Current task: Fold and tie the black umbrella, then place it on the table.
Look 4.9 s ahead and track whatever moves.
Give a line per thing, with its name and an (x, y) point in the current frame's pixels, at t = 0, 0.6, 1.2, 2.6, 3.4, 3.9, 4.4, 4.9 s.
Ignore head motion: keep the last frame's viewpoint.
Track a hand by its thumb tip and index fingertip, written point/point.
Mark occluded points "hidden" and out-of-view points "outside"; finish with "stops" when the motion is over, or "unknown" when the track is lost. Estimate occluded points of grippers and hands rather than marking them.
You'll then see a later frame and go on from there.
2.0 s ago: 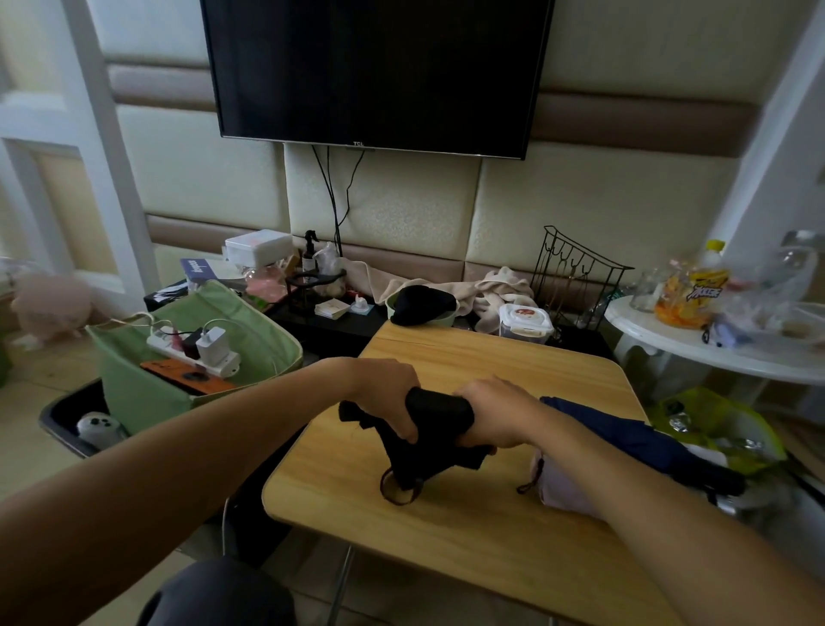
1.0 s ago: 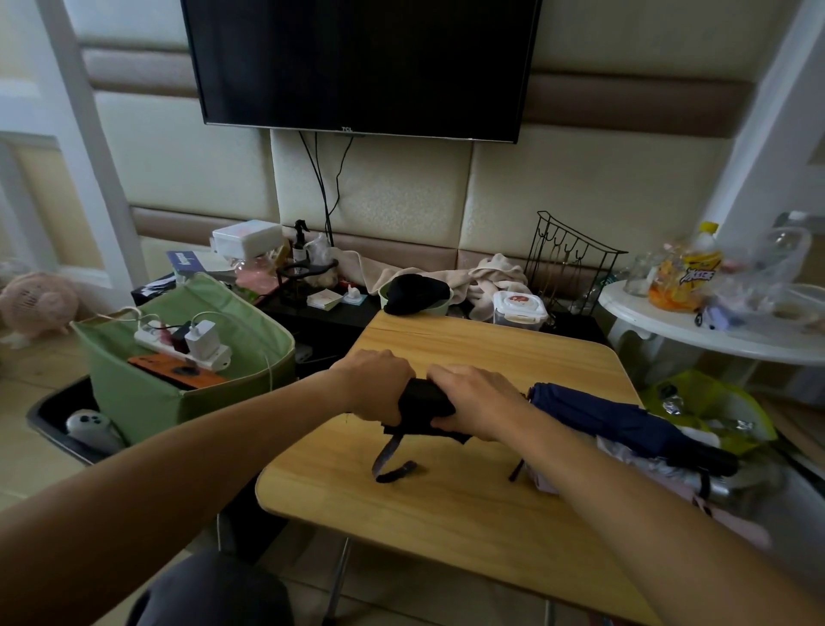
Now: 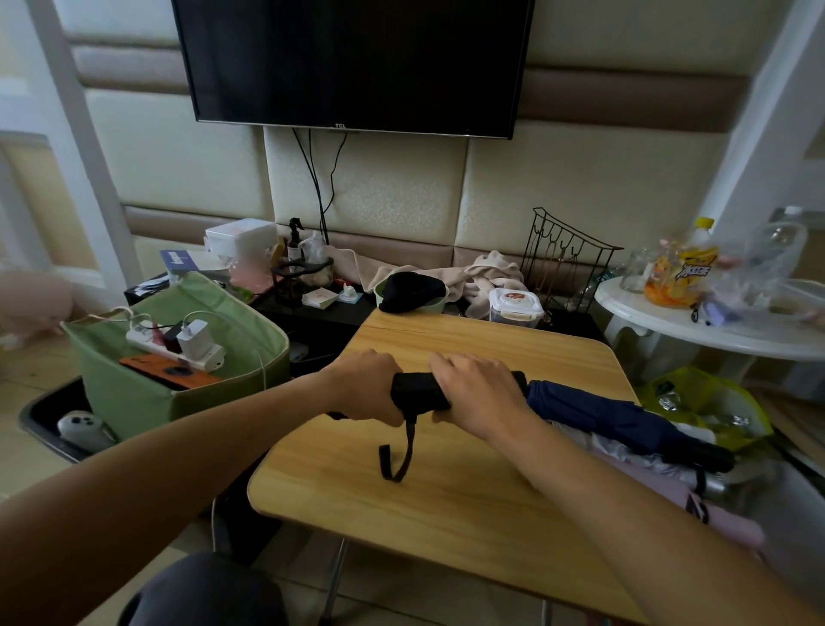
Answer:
black folding umbrella: (420, 392) (425, 412) (408, 394) (422, 381) (435, 389) (435, 392) (425, 383) (416, 388)
left hand: (400, 416)/(392, 401) (405, 427)/(407, 407) (418, 428)/(408, 431) (428, 400)/(416, 410) (437, 401)/(420, 402) (434, 385)/(438, 408) (424, 408)/(417, 384) (423, 398)/(418, 392)
right hand: (433, 409)/(435, 371) (451, 432)/(450, 419) (442, 378)/(434, 401) (427, 371)/(411, 388) (435, 374)/(432, 393) (438, 367)/(435, 393) (432, 374)/(427, 395) (429, 387)/(428, 403)

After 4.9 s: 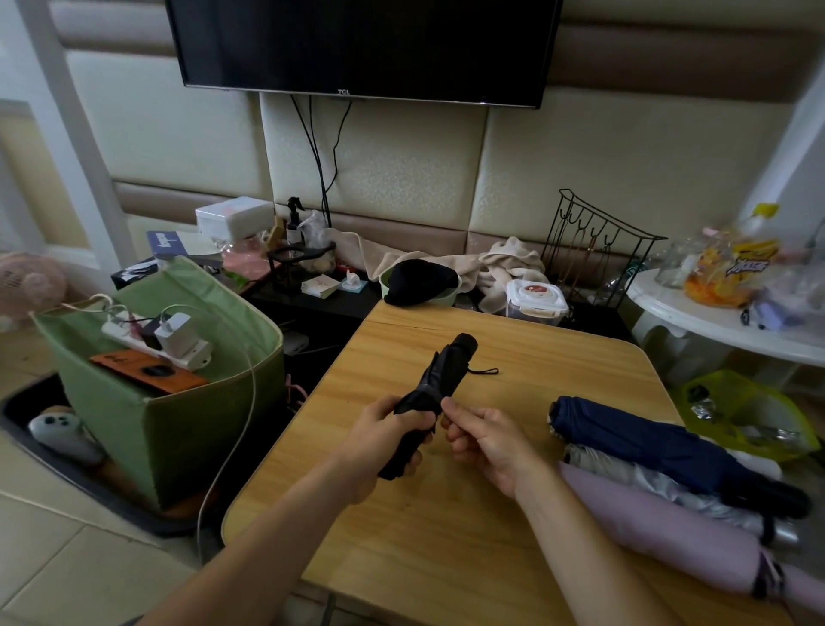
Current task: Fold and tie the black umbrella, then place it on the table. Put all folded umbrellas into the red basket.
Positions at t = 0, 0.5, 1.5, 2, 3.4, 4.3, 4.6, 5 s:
black folding umbrella: (425, 404) (429, 411) (436, 423) (461, 421) (653, 488) (719, 526) outside outside
navy folding umbrella: (670, 454) (670, 454) (670, 454) (670, 454) (675, 460) (783, 528) outside outside
lilac folding umbrella: (681, 534) (681, 534) (681, 534) (681, 534) (635, 536) (687, 581) outside outside
silver folding umbrella: (673, 492) (673, 492) (673, 492) (673, 492) (761, 616) outside outside outside
white patterned folding umbrella: (755, 465) (755, 465) (755, 465) (755, 465) hidden outside outside outside
left hand: (433, 418)/(427, 408) (432, 417)/(441, 422) (431, 402)/(442, 458) (463, 429)/(457, 447) (633, 446)/(564, 469) (754, 480)/(665, 479) outside outside
right hand: (440, 404)/(439, 422) (442, 405)/(439, 422) (438, 398)/(439, 394) (471, 374)/(513, 362) (660, 450)/(665, 449) (753, 517)/(712, 514) outside outside

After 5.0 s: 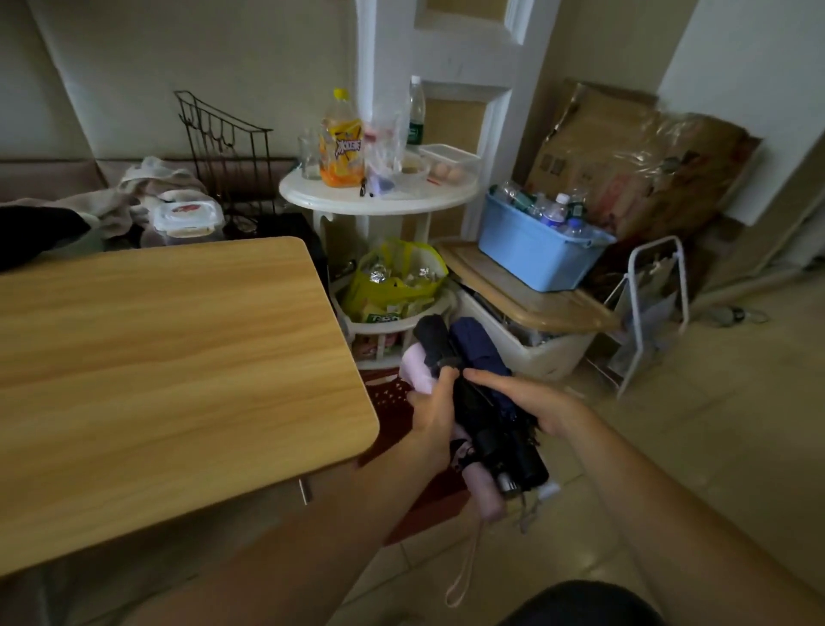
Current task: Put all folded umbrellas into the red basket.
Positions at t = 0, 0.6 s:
black folding umbrella: (464, 394) (404, 433)
navy folding umbrella: (496, 387) (419, 417)
lilac folding umbrella: (451, 436) (388, 457)
silver folding umbrella: (507, 481) (420, 481)
white patterned folding umbrella: (547, 489) (447, 468)
left hand: (452, 367)/(434, 390) (393, 414)/(388, 420)
right hand: (461, 372)/(462, 386) (398, 412)/(407, 417)

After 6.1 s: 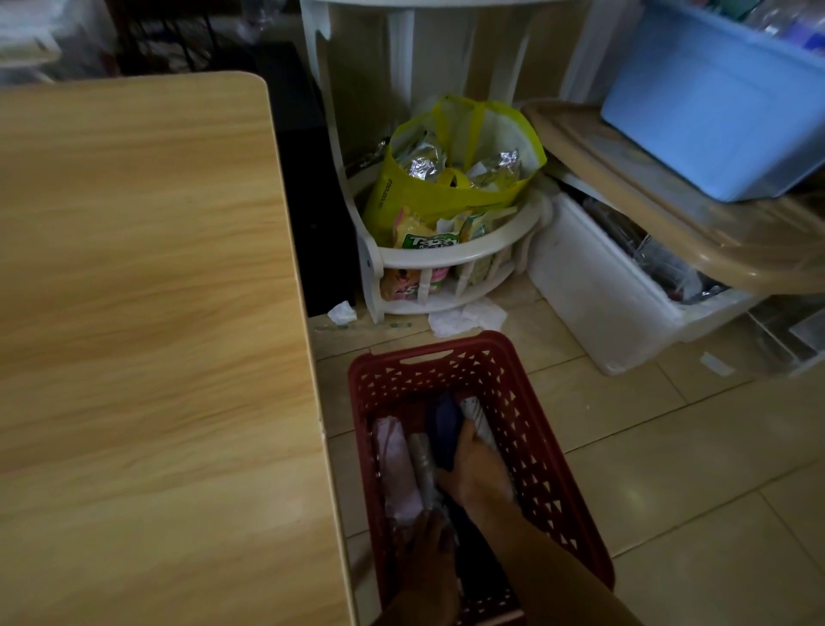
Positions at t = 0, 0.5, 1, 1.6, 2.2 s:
navy folding umbrella: (460, 484) (467, 483) (472, 483) (472, 483) (471, 497)
right hand: (431, 463)/(468, 413) (437, 450)/(470, 389) (418, 451)/(404, 398) (452, 454)/(485, 408) (468, 470)/(483, 429)

